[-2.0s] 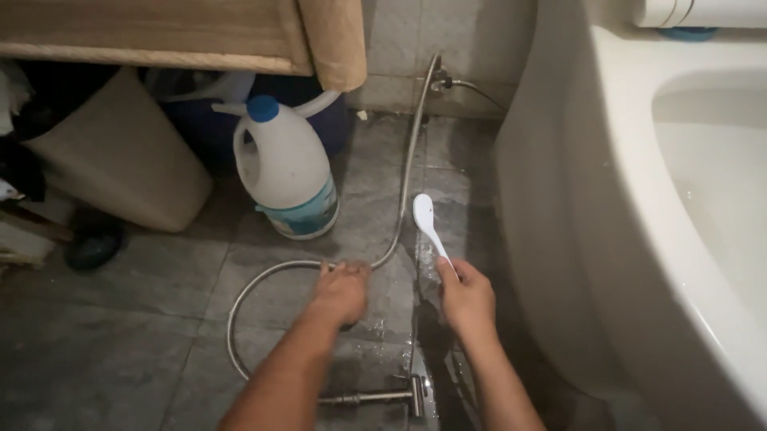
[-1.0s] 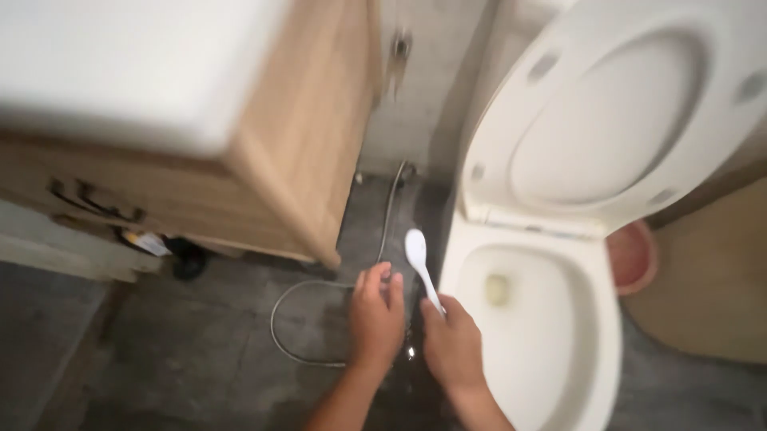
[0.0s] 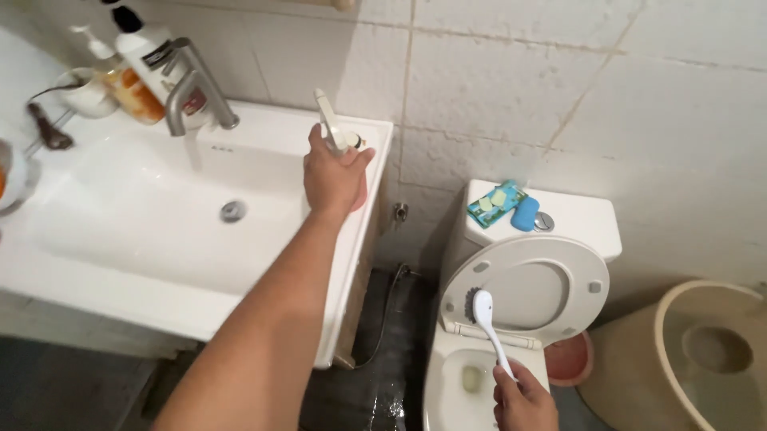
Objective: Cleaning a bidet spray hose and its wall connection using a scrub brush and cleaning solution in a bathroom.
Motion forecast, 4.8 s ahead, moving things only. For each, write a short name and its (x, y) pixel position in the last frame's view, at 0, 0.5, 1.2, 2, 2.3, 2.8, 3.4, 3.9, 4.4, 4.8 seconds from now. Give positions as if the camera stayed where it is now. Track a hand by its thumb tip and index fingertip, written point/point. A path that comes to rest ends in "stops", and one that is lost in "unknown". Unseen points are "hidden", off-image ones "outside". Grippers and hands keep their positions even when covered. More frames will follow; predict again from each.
white scrub brush: (493, 334) (497, 343) (459, 376) (428, 355) (430, 348) (426, 351) (428, 352) (437, 353) (425, 351) (426, 351)
pink spray bottle: (344, 174) (420, 231) (408, 390) (409, 358) (405, 366) (400, 373) stops
left hand: (372, 153)/(317, 127) (437, 194)/(417, 163) (418, 368)/(409, 350) (411, 325)/(409, 320) (407, 331)/(406, 326) (402, 334)/(401, 332) (404, 332)/(404, 328) (414, 334)/(415, 329) (396, 330)/(393, 332) (410, 341)/(409, 337)
right hand: (497, 369)/(495, 365) (493, 379)/(491, 374) (458, 405)/(459, 398) (424, 372)/(429, 366) (426, 365)/(429, 361) (422, 368)/(426, 363) (421, 369)/(425, 364) (430, 370)/(436, 365) (420, 368)/(426, 363) (421, 367)/(428, 362)

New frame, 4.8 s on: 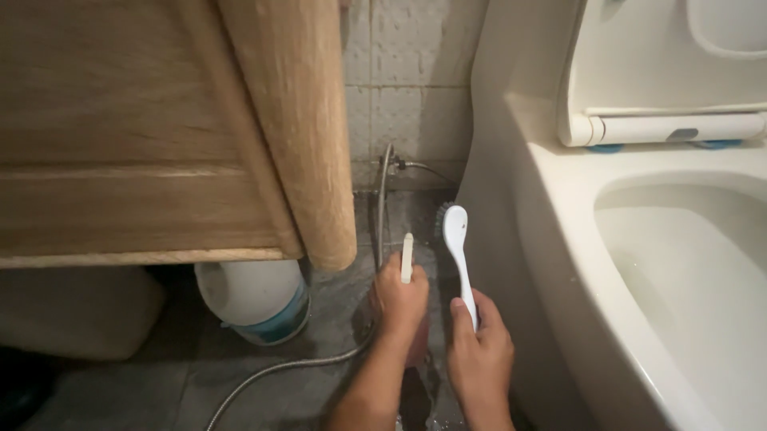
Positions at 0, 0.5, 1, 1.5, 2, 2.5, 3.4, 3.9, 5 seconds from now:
white scrub brush: (463, 266) (459, 268) (453, 225) (400, 200) (398, 213) (393, 199) (399, 203) (426, 175) (398, 210)
pink spray bottle: (415, 329) (431, 322) (408, 364) stops
metal bidet sprayer with hose: (342, 357) (342, 357) (381, 255) (392, 237) (385, 251) (372, 240) (368, 245) (388, 244) (366, 223)
left hand: (416, 266)/(410, 261) (446, 297)/(439, 271) (399, 292)/(391, 269) (401, 259)/(387, 234) (391, 256)/(366, 228) (396, 264)/(373, 245) (377, 266)/(358, 243) (391, 254)/(373, 239) (365, 232)/(362, 229)
right hand: (460, 301)/(469, 292) (460, 300)/(467, 293) (461, 256)/(465, 246) (409, 203)/(411, 196) (410, 214)/(414, 211) (406, 212)/(411, 215) (400, 220)/(408, 223) (429, 192)/(429, 206) (408, 217)/(394, 227)

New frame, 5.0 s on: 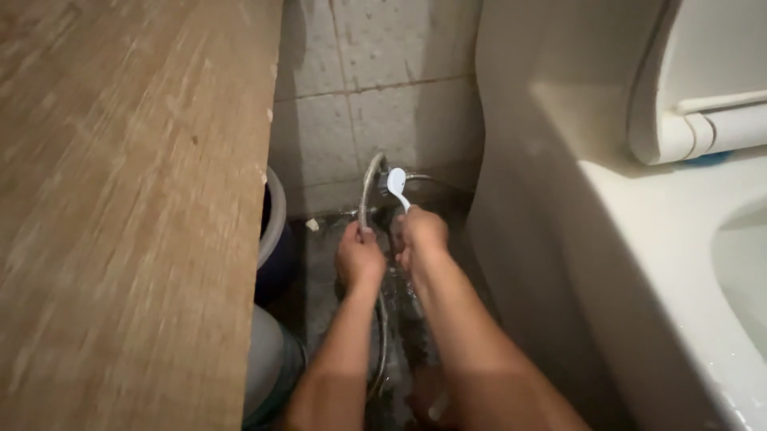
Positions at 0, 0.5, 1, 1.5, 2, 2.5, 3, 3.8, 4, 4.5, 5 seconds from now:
white scrub brush: (401, 195) (384, 212) (399, 192) (414, 200) (413, 205) (399, 198) (413, 204) (377, 202) (382, 198) (405, 203) (385, 195)
metal bidet sprayer with hose: (364, 225) (361, 227) (359, 225) (359, 231) (360, 226) (359, 229) (360, 229) (362, 232) (351, 229) (344, 233) (345, 231)
left hand: (370, 227)/(366, 223) (366, 228)/(360, 221) (365, 227)/(358, 219) (363, 229)/(358, 221) (362, 232)/(357, 223) (365, 230)/(357, 222) (363, 232)/(357, 222) (364, 233)/(359, 225) (357, 233)/(352, 225) (352, 234)/(345, 226) (351, 232)/(345, 223)
right hand: (414, 201)/(400, 216) (384, 234)/(405, 243) (411, 212)/(418, 213) (429, 198)/(431, 217) (417, 212)/(421, 219) (406, 210)/(418, 227) (418, 240)/(418, 243) (388, 225)/(390, 228) (382, 229)/(389, 229) (404, 226)/(404, 233) (381, 218)/(382, 221)

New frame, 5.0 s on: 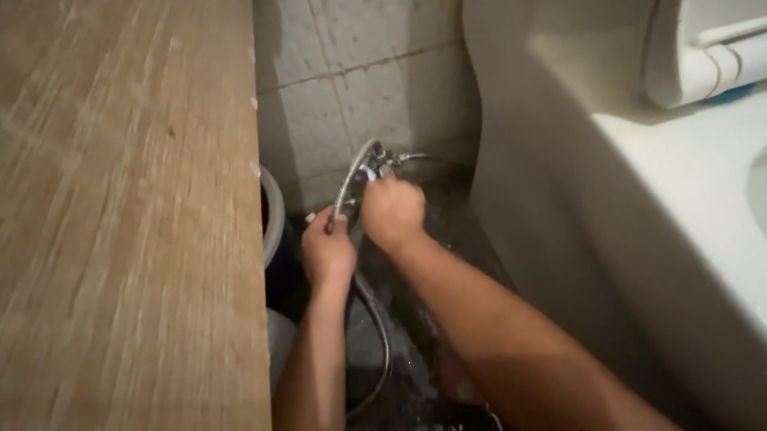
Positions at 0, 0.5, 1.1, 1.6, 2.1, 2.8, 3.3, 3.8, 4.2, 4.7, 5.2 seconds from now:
white scrub brush: (372, 175) (373, 161) (422, 169) (408, 156) (418, 159) (401, 153) (418, 180) (444, 180) (444, 166) (386, 168) (403, 201)
metal bidet sprayer with hose: (336, 217) (335, 215) (336, 214) (338, 215) (336, 215) (343, 212) (334, 218) (342, 225) (347, 221) (344, 227) (347, 232)
left hand: (341, 217)/(335, 208) (341, 216)/(332, 209) (341, 213)/(333, 204) (342, 215)/(336, 206) (345, 213)/(340, 205) (347, 211)/(341, 202) (339, 217)/(332, 208) (345, 224)/(338, 216) (347, 224)/(341, 216) (348, 228)/(341, 221) (351, 231)/(344, 223)
right hand: (371, 199)/(373, 201) (389, 176)/(389, 183) (438, 183)/(451, 187) (414, 165)/(434, 171) (425, 166)/(441, 180) (406, 161)/(417, 181) (412, 200)/(411, 202) (407, 189)/(411, 209) (431, 191)/(437, 195) (393, 178)/(403, 199) (404, 201)/(402, 214)

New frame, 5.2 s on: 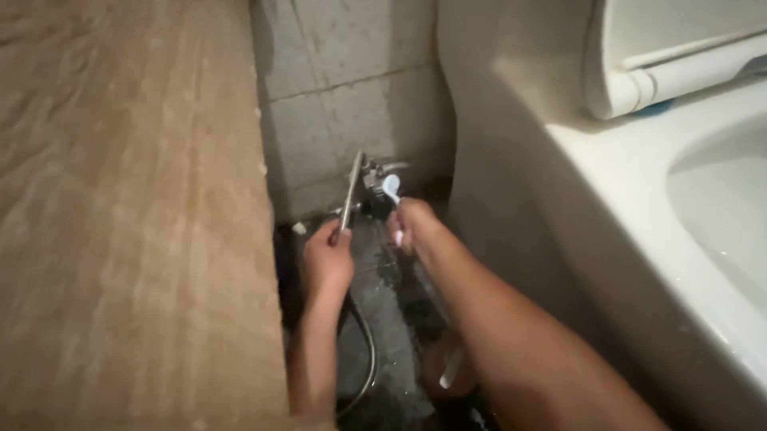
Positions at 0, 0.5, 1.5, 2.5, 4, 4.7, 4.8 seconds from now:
white scrub brush: (394, 198) (365, 195) (364, 182) (441, 183) (462, 190) (438, 208) (441, 213)
metal bidet sprayer with hose: (343, 226) (331, 225) (337, 230) (388, 323) (388, 323) (388, 323) outside
left hand: (347, 226)/(339, 219) (334, 226)/(328, 220) (345, 232)/(334, 223) (415, 301)/(416, 246) (431, 370)/(418, 356) outside/(460, 401) outside/(463, 403)
right hand: (396, 198)/(395, 210) (367, 204)/(376, 222) (383, 200)/(385, 196) (448, 214)/(461, 218) (457, 237)/(479, 228) (442, 245)/(459, 236) (443, 246)/(457, 237)

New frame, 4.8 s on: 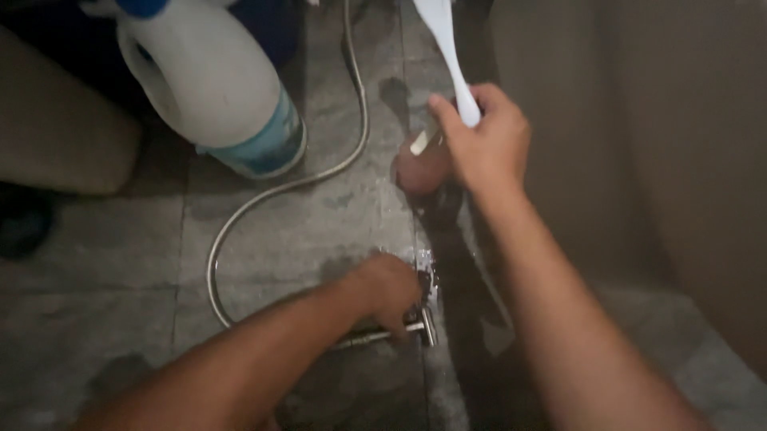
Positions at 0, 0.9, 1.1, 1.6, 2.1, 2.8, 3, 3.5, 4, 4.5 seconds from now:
white scrub brush: (449, 54) outside outside hidden hidden hidden hidden hidden hidden hidden
metal bidet sprayer with hose: (389, 333) (367, 175) (288, 120) hidden hidden hidden hidden hidden hidden hidden
left hand: (393, 345)/(393, 313) (378, 235)/(375, 205) (333, 238)/(318, 186) unknown
right hand: (435, 101)/(458, 103) (481, 39)/(502, 69) outside unknown

